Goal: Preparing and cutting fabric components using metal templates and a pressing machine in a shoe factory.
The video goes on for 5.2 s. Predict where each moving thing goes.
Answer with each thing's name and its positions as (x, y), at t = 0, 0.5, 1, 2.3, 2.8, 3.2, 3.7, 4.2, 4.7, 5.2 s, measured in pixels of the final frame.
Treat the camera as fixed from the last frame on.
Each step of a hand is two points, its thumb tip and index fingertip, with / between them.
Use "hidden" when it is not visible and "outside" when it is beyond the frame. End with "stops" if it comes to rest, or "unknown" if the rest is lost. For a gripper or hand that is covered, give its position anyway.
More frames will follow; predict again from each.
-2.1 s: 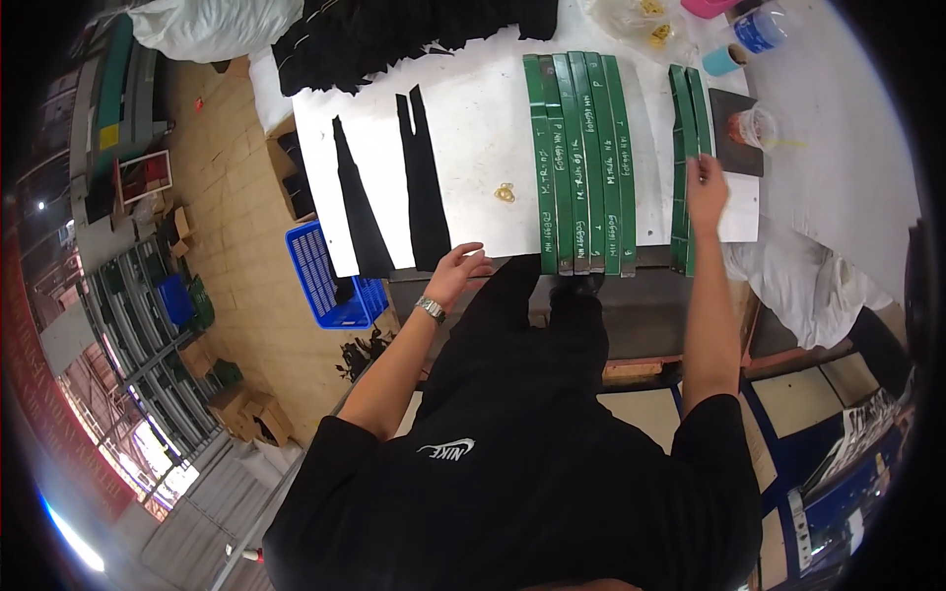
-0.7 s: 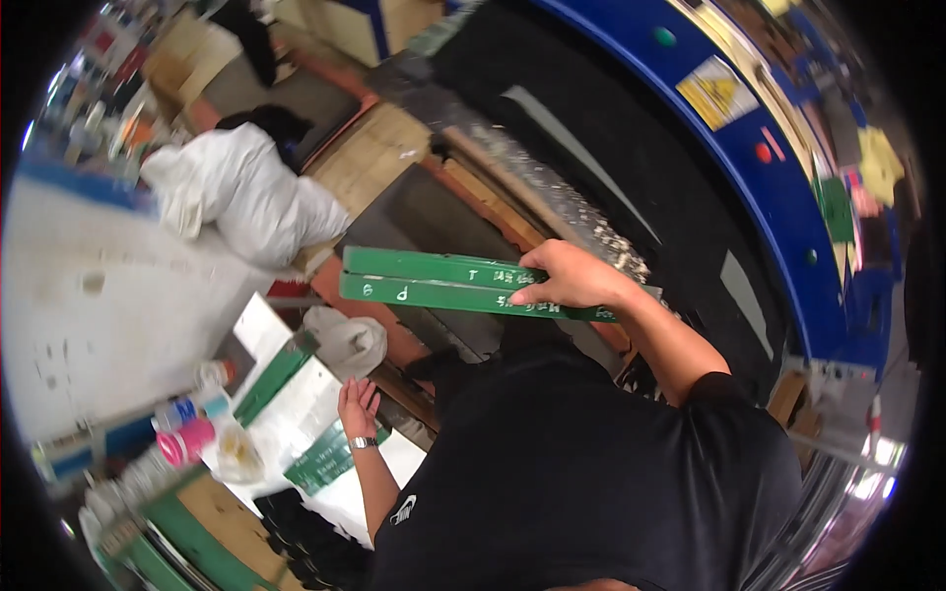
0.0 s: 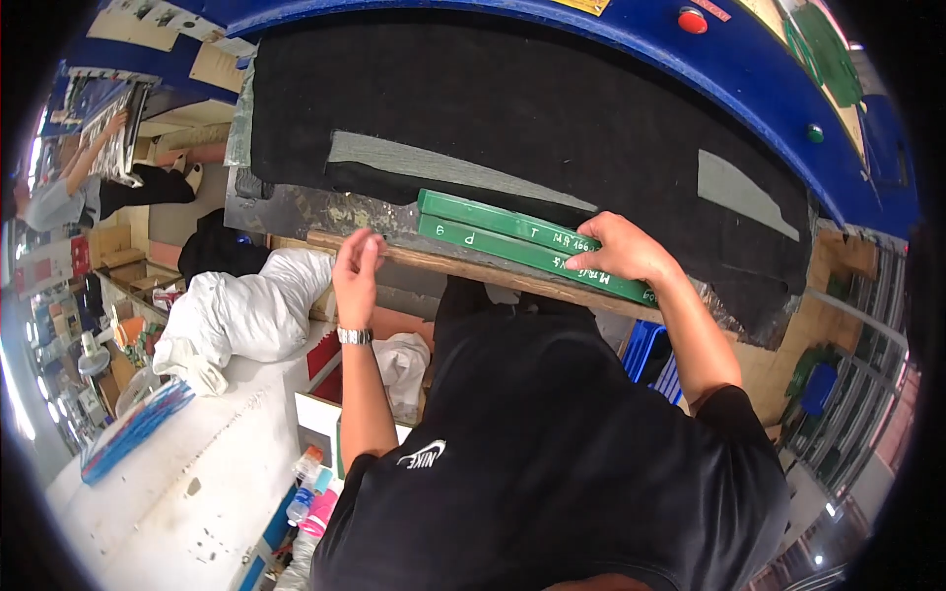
green metal cutting die marked T: (540, 232) (502, 233) (513, 240) (513, 240) (505, 234) (511, 221) (482, 128) (466, 150) (477, 156) (482, 147)
green metal cutting die marked P: (532, 254) (499, 256) (512, 262) stops
large black fabric sheet: (525, 118) (525, 118) (528, 128) (500, 146) (470, 123) (461, 100) stops
left hand: (371, 243)/(370, 231) (302, 187)/(304, 180) (263, 158)/(244, 160) (257, 193)/(249, 210) (284, 205)/(268, 207) (277, 197)/(258, 193) (290, 186)/(269, 175) (345, 163)/(325, 134) (334, 161)/(321, 136) (338, 166)/(320, 147)
right hand: (571, 266)/(579, 253) (541, 267)/(553, 253) (569, 236)/(576, 217) (705, 217)/(716, 222) (589, 264)/(597, 257) (608, 255)/(621, 253) (545, 168)/(565, 165) (569, 177)/(575, 156) (599, 197)/(602, 194) (610, 179)/(614, 178)

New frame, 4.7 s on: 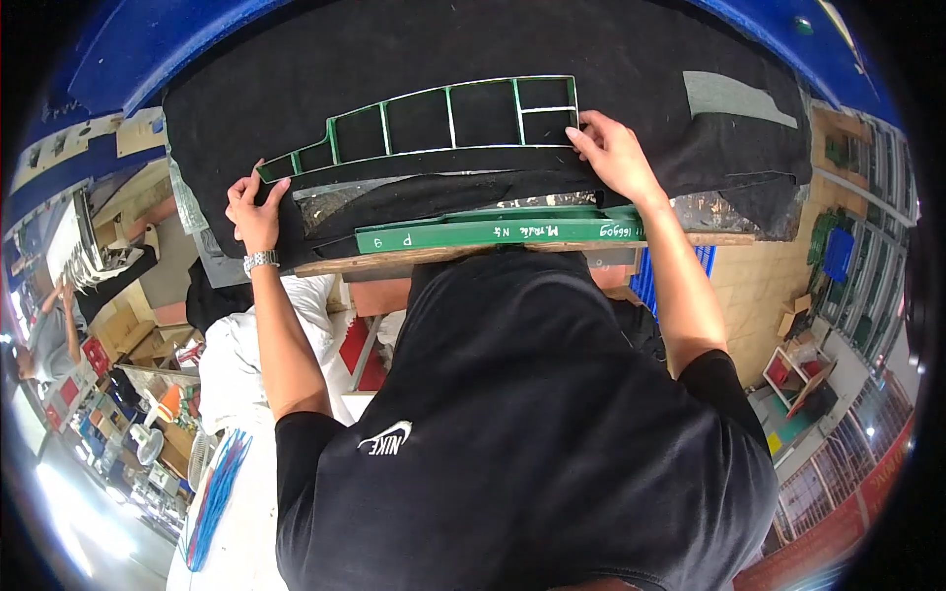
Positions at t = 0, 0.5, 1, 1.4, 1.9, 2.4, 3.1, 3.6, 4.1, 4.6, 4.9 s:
green metal cutting die marked P: (503, 232) (503, 232) (503, 232) (503, 232) (531, 232) (545, 225) (529, 161) (538, 143) (266, 99) (340, 77) (355, 78)
left hand: (286, 184)/(262, 165) (291, 187)/(266, 176) (304, 188)/(279, 172) (296, 194)/(262, 172) (525, 240)/(514, 226) (514, 264)/(503, 248) (452, 240)/(438, 232) (501, 226)/(486, 217) (185, 201)/(215, 159) (264, 141)/(269, 140) (268, 146)/(272, 145)
right hand: (573, 132)/(576, 126) (580, 110)/(584, 106) (590, 114)/(594, 111) (591, 122)/(591, 106) (646, 160)/(649, 143) (762, 173)/(735, 147) (587, 194)/(660, 104) (494, 265)/(529, 112) (465, 95)/(435, 5) (441, 70)/(407, 21) (443, 72)/(413, 30)

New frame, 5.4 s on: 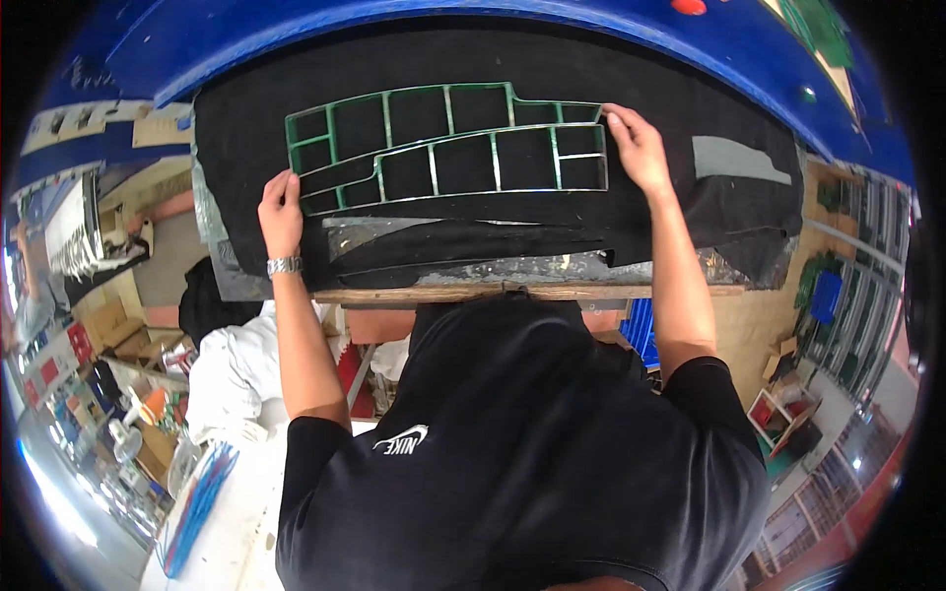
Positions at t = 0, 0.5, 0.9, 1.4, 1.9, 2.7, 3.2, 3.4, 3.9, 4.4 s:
green metal cutting die marked P: (429, 115) (433, 112) (432, 117) (426, 196) stops
press sliding tray with wooden edge: (517, 288) (517, 288) (517, 288) (567, 270) (587, 213) (580, 179) (587, 228) (579, 260) (565, 321) (559, 333)
left hand: (294, 176)/(292, 171) (295, 178)/(293, 173) (300, 187)/(295, 179) (451, 272)/(446, 254) (445, 226)/(439, 202) (439, 192)/(434, 165) (428, 235)/(423, 216) (422, 282)/(409, 265) (405, 326)/(404, 324) (443, 347)/(434, 340)
right hand: (611, 116)/(605, 105) (606, 119)/(600, 105) (605, 122)/(601, 110) (765, 183)/(750, 173) (805, 178)/(785, 172) (607, 207)/(625, 185) (609, 227)/(614, 236) (602, 259)/(602, 272) (581, 329)/(588, 341) (590, 333)/(596, 338)

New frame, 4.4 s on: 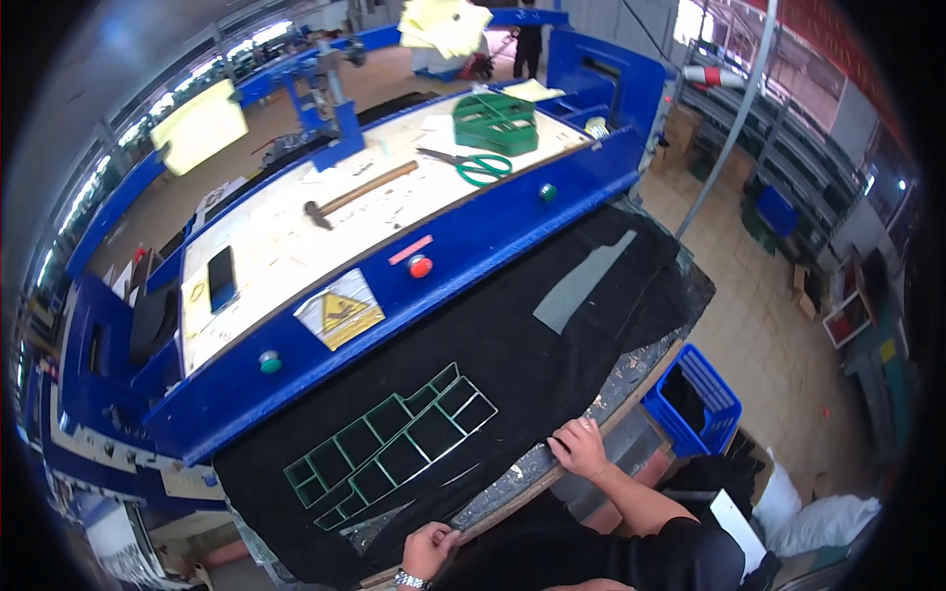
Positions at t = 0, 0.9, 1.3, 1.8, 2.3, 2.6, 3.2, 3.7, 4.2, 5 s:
green metal cutting die marked T: (409, 455) (408, 448) (432, 451) (484, 485) (453, 480) stops
green metal cutting die marked P: (370, 433) (370, 433) (370, 433) (370, 433) (370, 433) (370, 433) (370, 433) (370, 433) (321, 407) (426, 412)
press sliding tray with wooden edge: (547, 470) (436, 516) stops
long cut black fabric piece: hidden hidden hidden (408, 468) (366, 485) (314, 479) (300, 517) (284, 526) stops
left hand: (455, 535)/(445, 535) (328, 506)/(322, 501) (338, 516)/(333, 511) (361, 498)/(346, 497) (346, 493)/(328, 476) (370, 500)/(325, 466) (365, 574)/(360, 566) outside (306, 467)/(299, 463) (315, 436)/(300, 435)
right hand: (548, 443)/(556, 441) (423, 472)/(427, 460) (459, 482)/(469, 471) (512, 494)/(521, 487) (388, 497)/(366, 467) (313, 497)/(317, 479) (229, 436)/(232, 429) (298, 437)/(281, 405) (365, 401)/(315, 375) (471, 409)/(424, 384)

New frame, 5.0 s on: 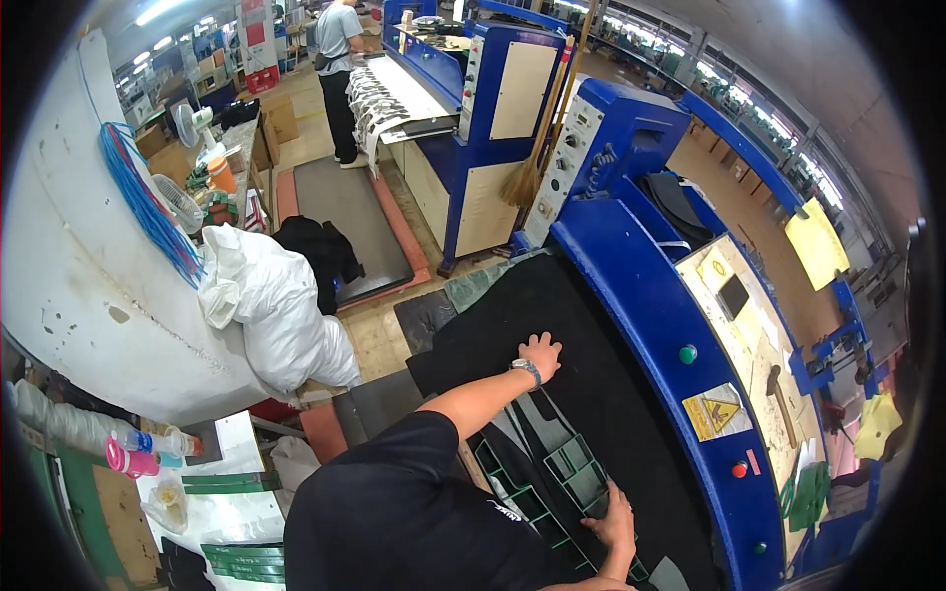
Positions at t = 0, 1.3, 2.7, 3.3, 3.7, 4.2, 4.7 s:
green metal cutting die marked P: (584, 485) (634, 499) stops
long cut black fabric piece: (473, 347) (473, 347) (473, 347) (507, 350) (568, 369) (667, 417) (705, 446)
long cut black fabric piece: (569, 399) (629, 439) (486, 354) (478, 346) (486, 343) (559, 360) (613, 421)
left hand: (557, 368)/(557, 350) (645, 421)/(649, 413) (407, 376)/(406, 378) (379, 369)/(378, 360) (464, 342)/(481, 310) (524, 424)/(549, 413) (543, 467)/(579, 485)
right hand: (584, 525)/(611, 483) (611, 440)/(637, 418) (563, 312)/(577, 302) (544, 304)/(552, 294) (535, 314)/(551, 306) (658, 370)/(668, 344) (703, 388)/(714, 374)

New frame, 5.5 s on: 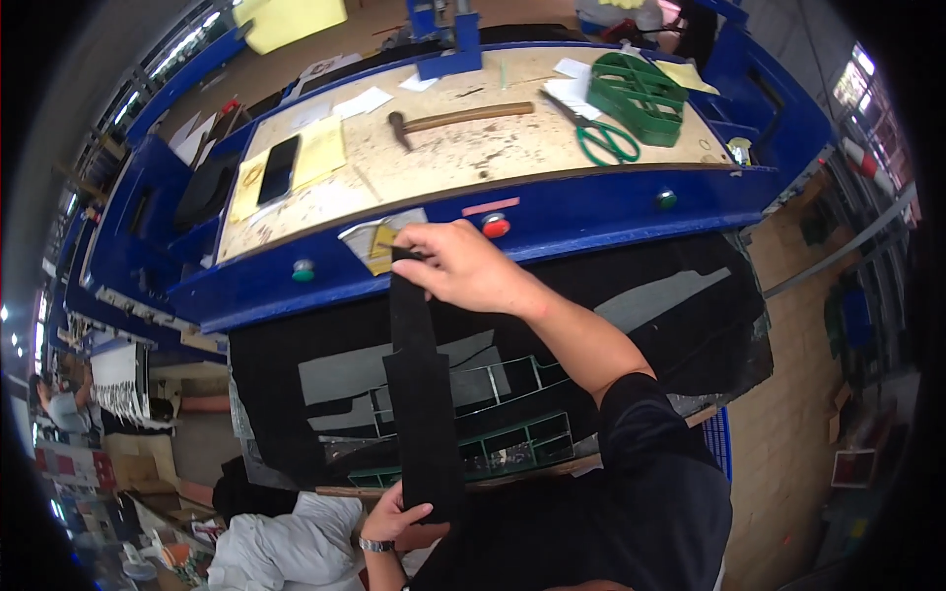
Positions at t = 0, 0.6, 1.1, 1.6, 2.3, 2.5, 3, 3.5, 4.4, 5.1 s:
long cut black fabric piece: (421, 392) (435, 435) (450, 516) (427, 527) (420, 523) (428, 532) (480, 585) outside outside outside
long cut black fabric piece: (421, 389) (436, 433) (450, 514) (428, 525) (421, 522) (429, 530) (479, 584) outside outside outside
left hand: (431, 511)/(427, 481) (428, 511)/(426, 498) (483, 561)/(485, 552) (477, 572)/(477, 564) (480, 578)/(485, 574) (490, 579)/(494, 576) (563, 587)/(560, 585) (591, 571)/(588, 568) (583, 571)/(582, 565) (600, 553)/(595, 549)
right hand: (396, 269)/(398, 256) (427, 290)/(417, 282) (385, 449)/(387, 448) (342, 463)/(347, 464) (335, 456)/(339, 447) (332, 469)/(332, 461) (377, 589)/(374, 581) outside outside (470, 522)/(459, 515)

